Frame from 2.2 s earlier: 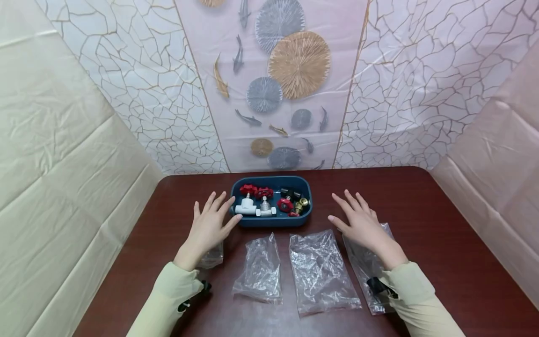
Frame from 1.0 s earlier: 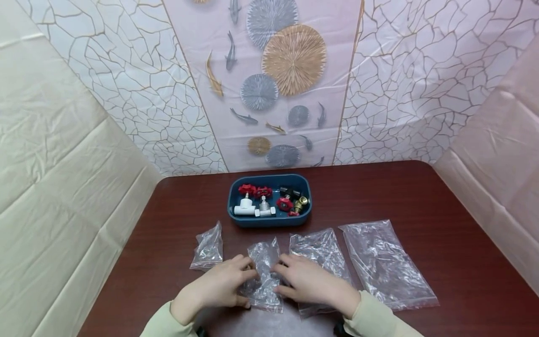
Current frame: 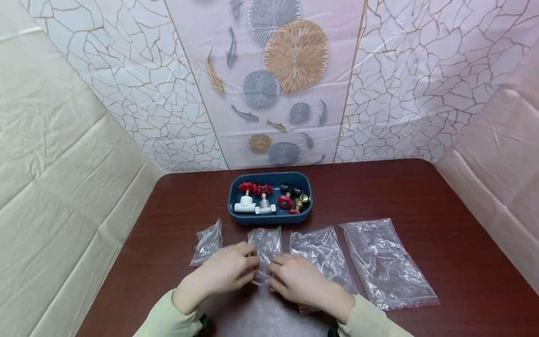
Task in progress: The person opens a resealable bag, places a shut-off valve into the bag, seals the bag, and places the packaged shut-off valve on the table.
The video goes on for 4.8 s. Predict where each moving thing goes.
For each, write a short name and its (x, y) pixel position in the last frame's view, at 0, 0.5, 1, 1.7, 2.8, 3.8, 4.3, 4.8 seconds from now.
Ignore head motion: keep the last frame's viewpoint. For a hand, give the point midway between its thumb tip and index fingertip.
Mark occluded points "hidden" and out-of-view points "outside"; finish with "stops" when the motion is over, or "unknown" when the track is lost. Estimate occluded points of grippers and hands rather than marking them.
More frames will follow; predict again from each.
medium clear resealable bag: (264, 253) (266, 234) (261, 229) (258, 242) (257, 250) (260, 255) stops
left hand: (261, 269) (264, 252) (264, 245) (251, 234) (253, 231) (259, 236) (262, 240) (261, 240)
right hand: (274, 276) (279, 249) (269, 255) (264, 271) (286, 232) (292, 191) (286, 188) (283, 187)

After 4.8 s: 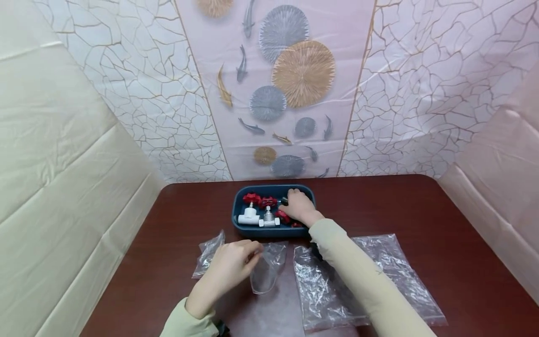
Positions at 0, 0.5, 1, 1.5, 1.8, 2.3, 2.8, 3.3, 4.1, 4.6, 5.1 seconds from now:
medium clear resealable bag: (268, 267) (263, 267) (262, 269) (264, 267) (265, 265) (267, 266) (268, 273) (264, 283) (264, 290) (269, 251) (269, 250)
black shut-off valve with red handwheel: (284, 209) (283, 206) (283, 214) (289, 204) (291, 203) (276, 225) (270, 245) (262, 270) (259, 275) (259, 274) (258, 271)
right hand: (287, 198) (286, 204) (286, 217) (288, 205) (290, 202) (277, 224) (271, 246) (268, 268) (266, 272) (264, 272) (263, 268)

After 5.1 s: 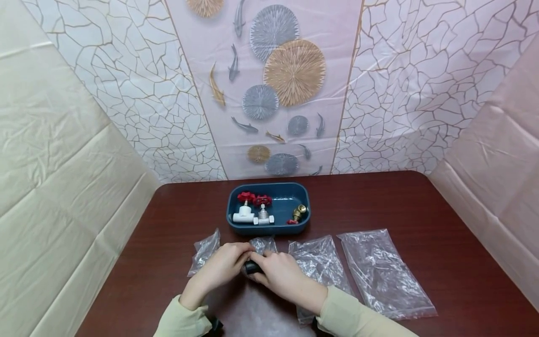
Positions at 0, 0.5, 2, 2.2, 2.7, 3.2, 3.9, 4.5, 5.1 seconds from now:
black shut-off valve with red handwheel: (252, 268) (254, 267) (258, 267) (257, 267) (260, 259) (267, 251) (268, 246) (268, 246) (270, 254)
left hand: (260, 251) (257, 253) (250, 265) (249, 266) (250, 256) (254, 244) (256, 237) (255, 233) (256, 230)
right hand: (257, 265) (260, 263) (278, 258) (277, 255) (279, 248) (283, 240) (286, 234) (287, 230) (288, 227)

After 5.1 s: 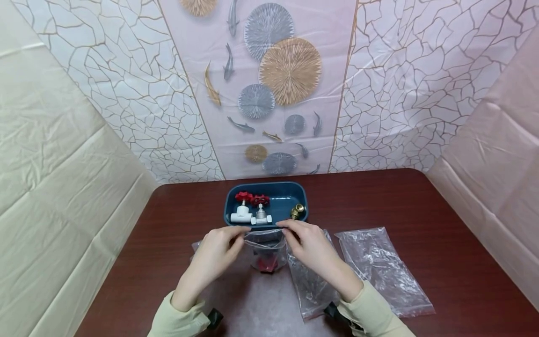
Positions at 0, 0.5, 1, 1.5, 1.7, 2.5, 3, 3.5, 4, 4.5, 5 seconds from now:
left hand: (253, 230) (261, 250) (261, 248) (265, 245) (264, 251) (257, 245) (257, 245) (255, 244) (254, 245) (259, 241) (259, 246)
right hand: (285, 227) (288, 228) (288, 228) (286, 229) (287, 229) (291, 245) (295, 243) (297, 243) (299, 243) (295, 243) (294, 246)

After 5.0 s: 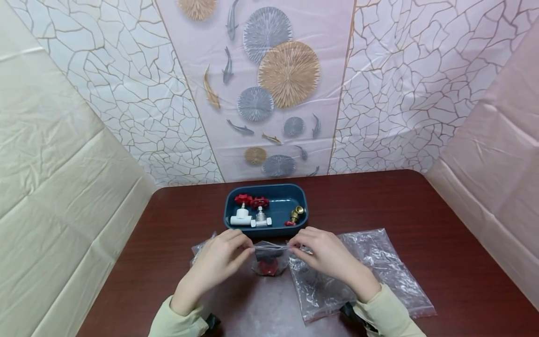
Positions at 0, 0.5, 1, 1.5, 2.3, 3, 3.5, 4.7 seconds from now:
left hand: (259, 249) (258, 249) (260, 249) (262, 251) (272, 256) (273, 258) stops
right hand: (295, 248) (294, 249) (293, 249) (291, 252) (285, 256) (285, 260) (281, 261) (281, 262)

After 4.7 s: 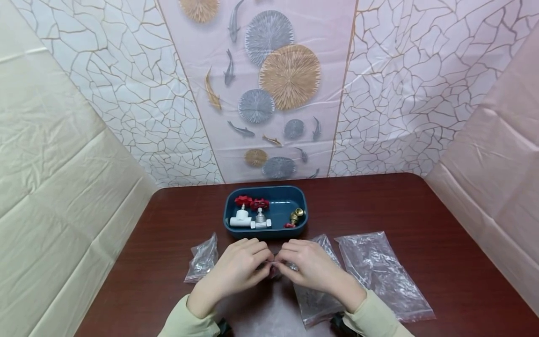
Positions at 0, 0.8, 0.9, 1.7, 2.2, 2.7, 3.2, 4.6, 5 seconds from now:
medium clear resealable bag: (274, 267) (268, 268) (268, 269) (267, 265) (250, 250) stops
black shut-off valve with red handwheel: (274, 271) (268, 269) (268, 270) (267, 267) (250, 253) stops
small clear resealable bag: (202, 258) (202, 258) (202, 258) (202, 258) (202, 258) (202, 258) (202, 258) (217, 245) (219, 252)
left hand: (276, 260) (260, 261) (258, 261) (251, 251) (236, 235) (228, 247) (205, 263) (227, 257) (220, 256)
right hand: (281, 263) (286, 264) (287, 264) (291, 256) (275, 243) (278, 247) (284, 256) (280, 272) (279, 274)

